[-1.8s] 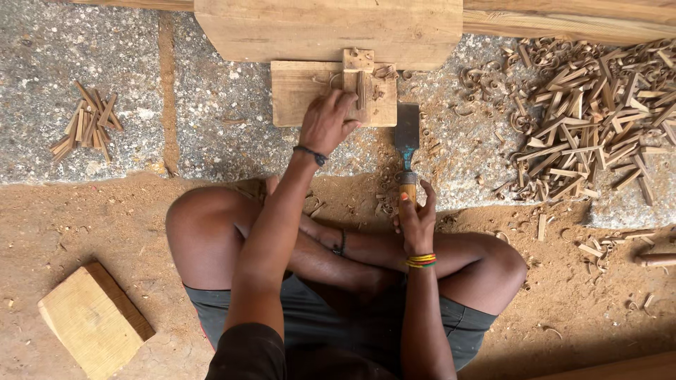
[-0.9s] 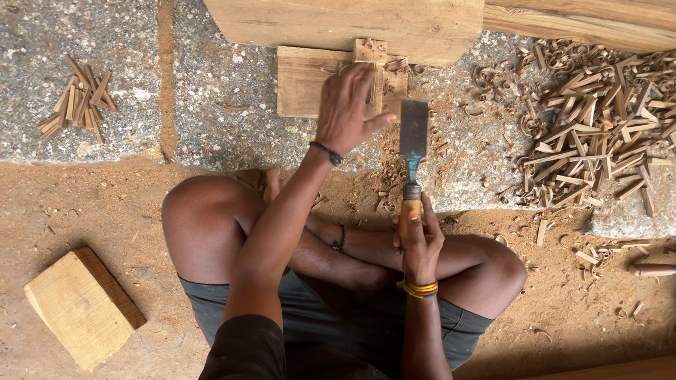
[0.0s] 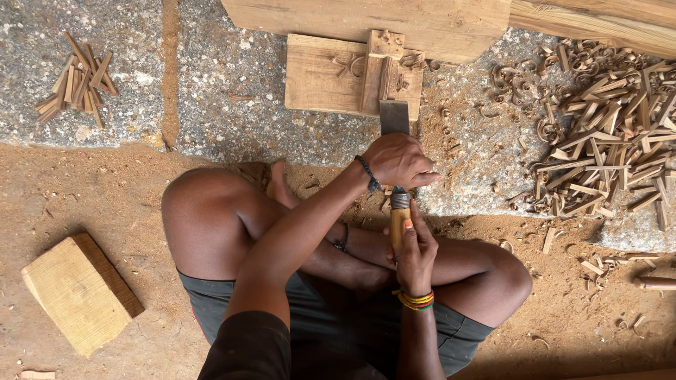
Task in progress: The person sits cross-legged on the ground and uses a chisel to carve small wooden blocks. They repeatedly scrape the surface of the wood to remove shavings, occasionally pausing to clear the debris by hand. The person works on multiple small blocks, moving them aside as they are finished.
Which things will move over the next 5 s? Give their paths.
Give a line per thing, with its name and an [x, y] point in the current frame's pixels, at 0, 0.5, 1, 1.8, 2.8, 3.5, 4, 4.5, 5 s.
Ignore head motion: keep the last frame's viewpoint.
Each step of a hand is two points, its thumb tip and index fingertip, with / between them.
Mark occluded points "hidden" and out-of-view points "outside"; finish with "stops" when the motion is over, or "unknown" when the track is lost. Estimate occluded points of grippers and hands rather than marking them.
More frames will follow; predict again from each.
wide chisel with wooden handle: [398, 175] [390, 168] [393, 138] [461, 157] [442, 170] [443, 169] [447, 170] [412, 180] [401, 176]
left hand: [436, 178]/[407, 176] [426, 168]/[402, 169] [431, 143]/[403, 139] [386, 85]/[377, 58] [378, 75]/[368, 40] [396, 110]/[394, 90] [389, 106]/[397, 68] [448, 184]/[461, 142] [443, 186]/[420, 173]
right hand: [409, 221]/[412, 199] [397, 209]/[402, 190] [396, 180]/[401, 163] [461, 198]/[456, 177] [440, 203]/[444, 186] [441, 202]/[446, 186] [446, 205]/[453, 188] [417, 218]/[423, 197] [408, 215]/[414, 194]

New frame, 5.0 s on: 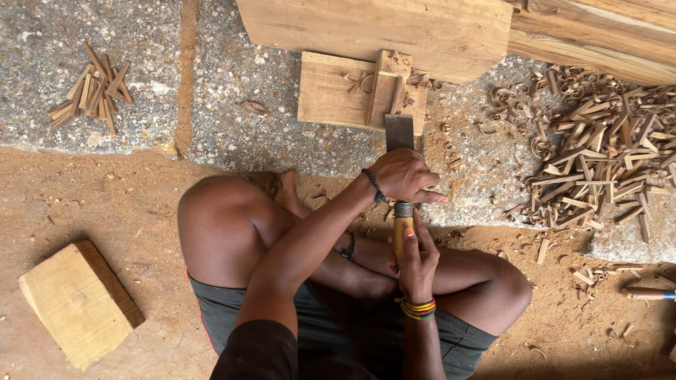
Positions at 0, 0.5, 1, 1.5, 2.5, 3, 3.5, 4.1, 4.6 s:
wide chisel with wooden handle: [402, 190] [398, 178] [394, 137] [429, 186] [404, 189] [401, 191] [396, 185] [395, 179] [400, 160]
left hand: [443, 200]/[420, 187] [437, 189]/[412, 179] [435, 150]/[412, 141] [471, 196]/[450, 189] [444, 191]/[427, 186] [442, 191]/[420, 186] [437, 188]/[421, 182] [437, 181]/[416, 176] [441, 161]/[426, 157]
right hand: [411, 228]/[414, 208] [402, 216]/[409, 197] [398, 182]/[401, 165] [436, 225]/[435, 202] [412, 227]/[413, 205] [411, 226]/[411, 205] [398, 223]/[401, 204] [397, 214]/[402, 197] [401, 198]/[403, 181]

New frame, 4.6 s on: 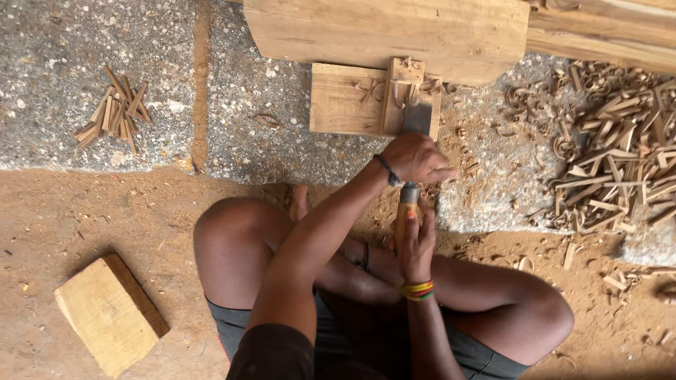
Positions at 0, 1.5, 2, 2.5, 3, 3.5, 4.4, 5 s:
wide chisel with wooden handle: [412, 173] [450, 204] [448, 202] [435, 202] [420, 204] [411, 198] [411, 162] [418, 170]
left hand: [454, 173]/[438, 169] [410, 132]/[407, 112] [406, 130]/[410, 100] [451, 177]/[458, 126] [460, 210]/[433, 202] [452, 199]/[437, 197] [451, 173]/[435, 166] [453, 170]/[442, 164]
right hand: [414, 214]/[415, 196] [455, 242]/[454, 223] [454, 241]/[454, 221] [444, 241]/[443, 220] [434, 243]/[430, 222] [422, 238]/[422, 218] [417, 204]/[418, 187] [429, 204]/[425, 187]

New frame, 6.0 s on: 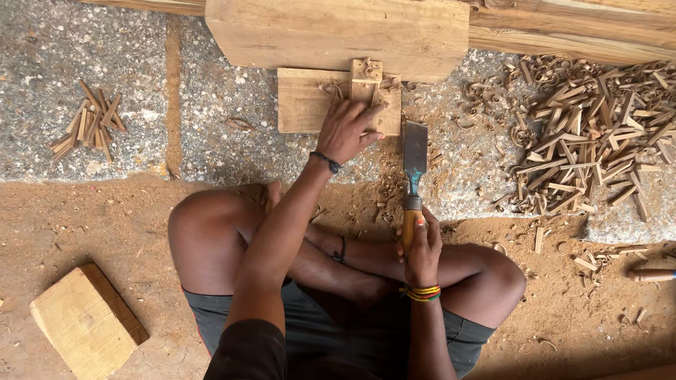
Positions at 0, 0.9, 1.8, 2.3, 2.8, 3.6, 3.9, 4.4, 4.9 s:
wide chisel with wooden handle: [413, 186] [382, 183] [379, 165] [402, 164] [417, 185] [410, 182] [407, 186] [384, 187] [383, 183]
left hand: [379, 136]/[378, 104] [423, 189]/[402, 182] [422, 173]/[392, 164] [413, 167]/[410, 154] [373, 131]/[369, 112] [376, 130]/[370, 99] [365, 122]/[361, 94] [425, 193]/[424, 176] [420, 186]/[412, 181]
right hand: [421, 220]/[418, 203] [389, 215]/[391, 200] [384, 196]/[383, 186] [404, 204]/[405, 185] [421, 220]/[419, 206] [416, 218]/[414, 203] [413, 222]/[413, 206] [401, 223]/[395, 211] [398, 216]/[393, 205]

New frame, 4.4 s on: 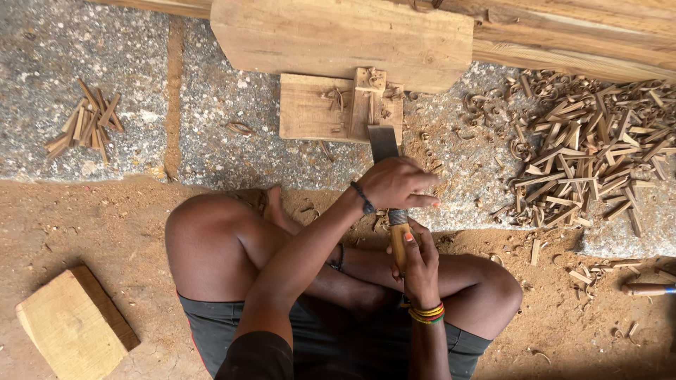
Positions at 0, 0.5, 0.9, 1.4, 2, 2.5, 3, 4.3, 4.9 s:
wide chisel with wooden handle: [394, 196] [393, 193] [383, 182] [382, 177] [380, 172] [431, 179] [497, 201] [459, 202] [433, 199]
small thin wooden strip: [372, 109] [372, 109] [372, 109] [372, 109] hidden hidden hidden [160, 142] [52, 139]
left hand: [435, 204]/[434, 186] [429, 196]/[421, 191] [425, 188]/[407, 183] [424, 184]/[397, 178] [422, 183]/[395, 171] [432, 170]/[421, 169] [403, 134]/[393, 106] [176, 153]/[154, 141] [70, 140]/[21, 128]
right hand: [411, 234]/[404, 222] [408, 227]/[402, 214] [393, 215]/[390, 204] [389, 213]/[385, 201] [386, 207]/[384, 195] [431, 209]/[417, 203] [486, 231]/[485, 226] [458, 227]/[458, 223] [432, 226]/[434, 222]

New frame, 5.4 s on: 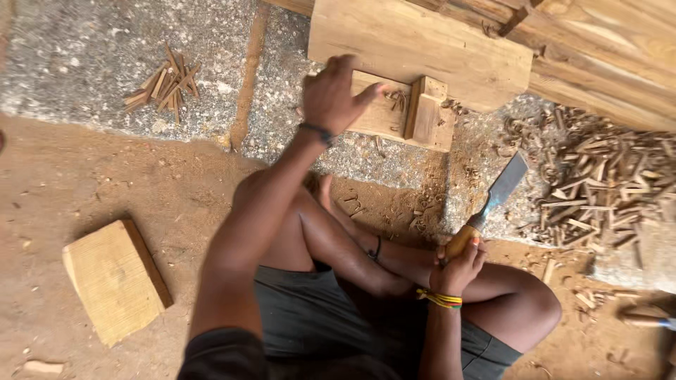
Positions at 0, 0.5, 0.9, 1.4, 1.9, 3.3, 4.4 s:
wide chisel with wooden handle: [483, 213] [509, 226] [497, 224] [482, 216] [476, 212] [529, 241] [616, 301]
wooden jig block with raised stop: [426, 110] [432, 111] [361, 96] [405, 101] [405, 100] [386, 101] [386, 101]
left hand: [382, 83]/[355, 59] [450, 141]/[451, 98] [381, 119]/[365, 98] [412, 115]/[384, 85] [415, 129]/[395, 98] [462, 185]/[460, 179] [652, 164]/[664, 166]
right hand: [478, 241]/[473, 238] [499, 257]/[495, 252] [487, 252]/[485, 247] [472, 241]/[471, 238] [468, 239]/[469, 236] [505, 274]/[509, 267] [603, 334]/[598, 319]

